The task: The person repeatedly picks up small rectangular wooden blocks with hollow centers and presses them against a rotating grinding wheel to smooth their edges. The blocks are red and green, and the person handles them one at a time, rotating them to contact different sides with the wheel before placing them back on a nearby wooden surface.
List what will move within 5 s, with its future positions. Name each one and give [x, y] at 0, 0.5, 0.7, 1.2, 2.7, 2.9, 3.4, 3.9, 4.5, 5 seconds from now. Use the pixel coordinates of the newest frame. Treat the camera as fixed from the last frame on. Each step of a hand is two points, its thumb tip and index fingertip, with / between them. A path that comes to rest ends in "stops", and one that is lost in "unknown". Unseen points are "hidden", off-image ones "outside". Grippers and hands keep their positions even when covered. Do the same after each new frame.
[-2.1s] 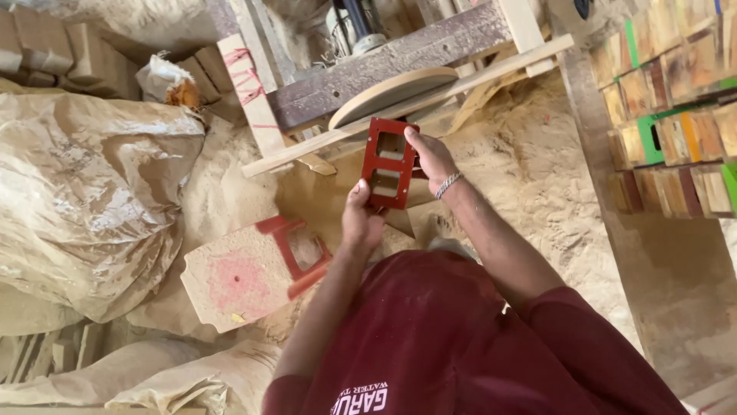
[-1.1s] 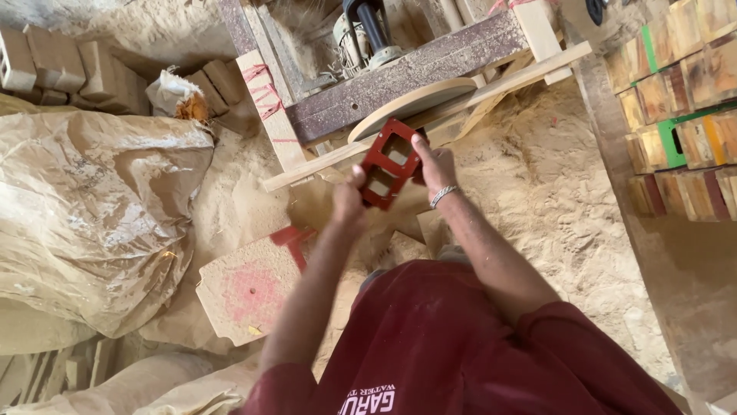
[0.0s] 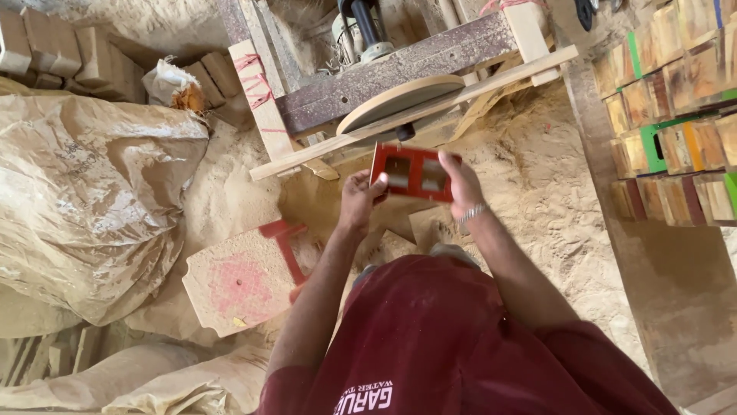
red-faced wooden block with two holes: [415, 173] [407, 142] [406, 150] [411, 138] [394, 155] [392, 160] [385, 156] [383, 156] [556, 229] outside
left hand: [384, 174]/[380, 172] [368, 147]/[389, 138] [368, 147]/[386, 141] [374, 145]/[387, 137] [374, 171]/[389, 165] [369, 173]/[385, 170] [360, 163]/[369, 158] [359, 157]/[367, 157] [532, 276]/[545, 256] [555, 296]/[569, 271]
right hand: [442, 158]/[434, 165] [429, 114]/[426, 122] [431, 126]/[429, 143] [435, 114]/[433, 134] [405, 116]/[416, 131] [407, 123]/[423, 143] [408, 122]/[413, 144] [416, 133]/[415, 156] [582, 256]/[560, 236] outside

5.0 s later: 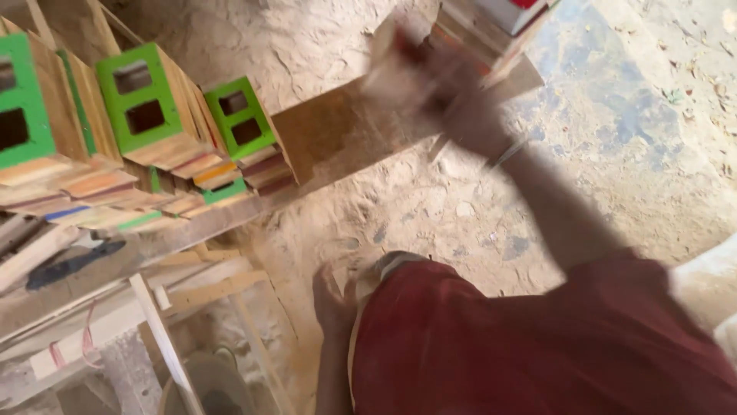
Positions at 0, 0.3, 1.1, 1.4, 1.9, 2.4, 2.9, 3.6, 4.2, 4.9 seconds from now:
green-faced wooden block with two holes: [240, 118] [240, 118] [240, 118] [240, 118] [281, 108] [284, 308] outside outside [245, 402] [206, 352]
left hand: [351, 275]/[326, 262] [347, 296]/[334, 296] [348, 321]/[335, 325] [358, 343]/[348, 346] [362, 360]/[358, 363] [309, 345]/[300, 334] outside outside outside [208, 405]/[225, 382]
right hand: [418, 112]/[430, 88] outside [481, 2]/outside [390, 60]/[403, 25] [298, 159]/[298, 134] [290, 374]/[286, 361] [264, 399]/[279, 391] outside [219, 387]/[250, 370] [177, 350]/[203, 338]

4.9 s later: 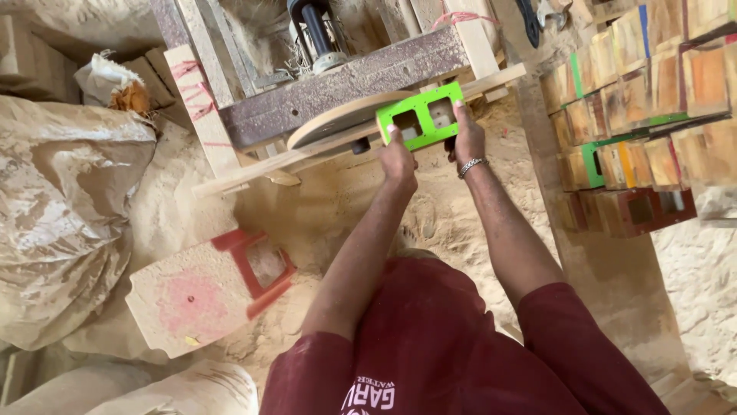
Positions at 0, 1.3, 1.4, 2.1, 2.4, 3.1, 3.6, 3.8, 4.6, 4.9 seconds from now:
green-faced wooden block with two holes: [423, 118] [358, 178] [358, 178] [388, 165] [397, 153] [384, 251] [366, 200] [354, 180] [373, 162] [404, 138]
left hand: [393, 126]/[400, 139] [340, 171]/[352, 175] [341, 172]/[350, 177] [371, 165]/[377, 170] [379, 149]/[385, 153] [349, 246]/[368, 228] [338, 217]/[344, 202] [327, 199]/[338, 188] [340, 177]/[358, 176] [373, 154]/[376, 161]
right hand: [459, 103]/[446, 120] [370, 156]/[363, 176] [369, 157]/[366, 178] [399, 148]/[406, 181] [408, 135]/[410, 168] [420, 216]/[424, 201] [408, 187]/[390, 206] [392, 167]/[379, 188] [411, 148]/[409, 177] [442, 126]/[432, 152]

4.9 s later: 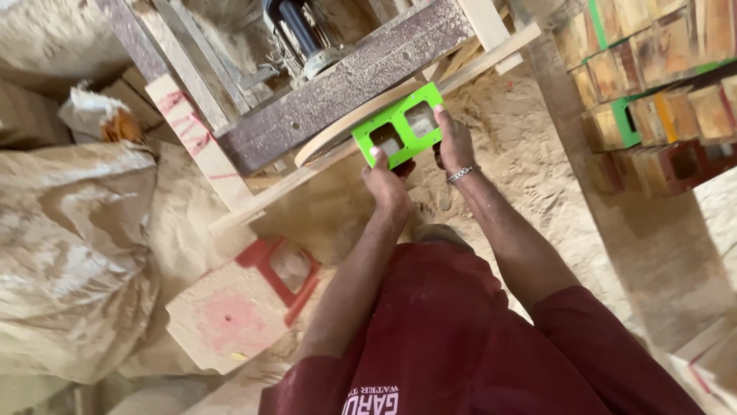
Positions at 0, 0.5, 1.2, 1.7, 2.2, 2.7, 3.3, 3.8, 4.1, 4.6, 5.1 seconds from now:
green-faced wooden block with two holes: [403, 128] [428, 137] [375, 193] [365, 179] [390, 156] [408, 130] [398, 209] [363, 144] [361, 146] [363, 163] [363, 167]
left hand: [374, 150]/[378, 155] [402, 170]/[403, 157] [356, 194]/[367, 186] [347, 176]/[356, 177] [373, 156]/[377, 157] [392, 131]/[381, 137] [356, 211]/[373, 196] [321, 166]/[334, 147] [319, 164]/[333, 145] [317, 163]/[334, 146] [319, 148]/[339, 141]
right hand: [440, 109]/[433, 135] [464, 125]/[458, 119] [388, 182]/[382, 175] [378, 162]/[380, 187] [405, 141]/[403, 148] [426, 117]/[422, 136] [444, 173]/[435, 168] [396, 123]/[386, 132] [394, 125]/[387, 141] [397, 141]/[384, 153] [401, 162]/[382, 178]

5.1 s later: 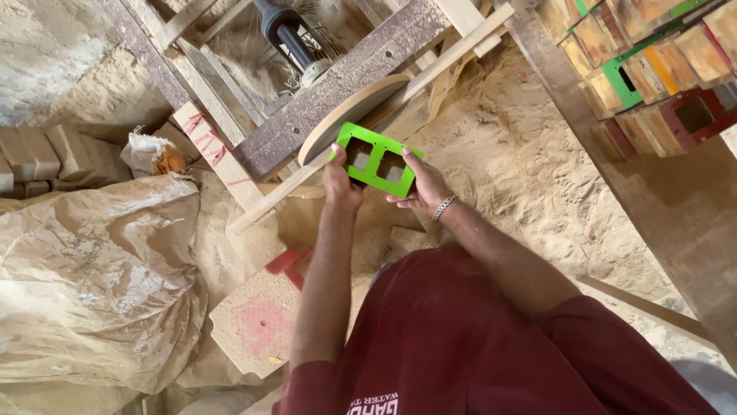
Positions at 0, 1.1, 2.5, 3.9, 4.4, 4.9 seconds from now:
green-faced wooden block with two holes: [375, 160] [365, 158] [340, 172] [367, 165] [378, 157] [384, 206]
left hand: [335, 148]/[353, 140] [346, 186]/[360, 171] [314, 183]/[324, 175] [331, 157]/[352, 151] [341, 157]/[355, 148] [364, 179]/[366, 171]
right hand: [408, 149]/[395, 169] [369, 121]/[386, 137] [367, 151]/[370, 153] [391, 150]/[388, 164] [396, 140]/[401, 152] [393, 178]/[388, 171]

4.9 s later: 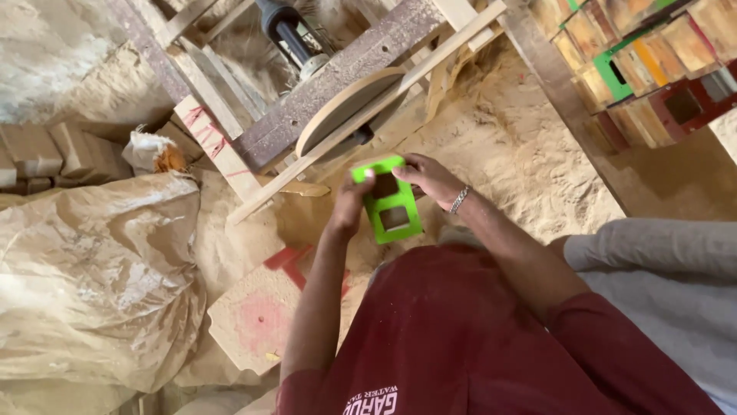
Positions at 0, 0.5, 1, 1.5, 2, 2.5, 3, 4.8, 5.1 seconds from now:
green-faced wooden block with two holes: [388, 199] [371, 161] [365, 167] [373, 187] [370, 165] [356, 161] [438, 189] hidden hidden
left hand: [370, 172]/[372, 165] [351, 187]/[366, 175] [340, 185]/[355, 177] [360, 217]/[341, 202] [356, 190]/[367, 181] [329, 168]/[341, 167] [428, 226]/[404, 203] [435, 259]/[422, 247] [425, 263]/[413, 253]
right hand: [398, 171]/[393, 166] [377, 123]/[380, 138] [376, 133]/[397, 153] [406, 165]/[394, 151] [377, 132]/[383, 132] [375, 131]/[386, 143] [485, 170]/[469, 163] outside [665, 204]/[695, 197]

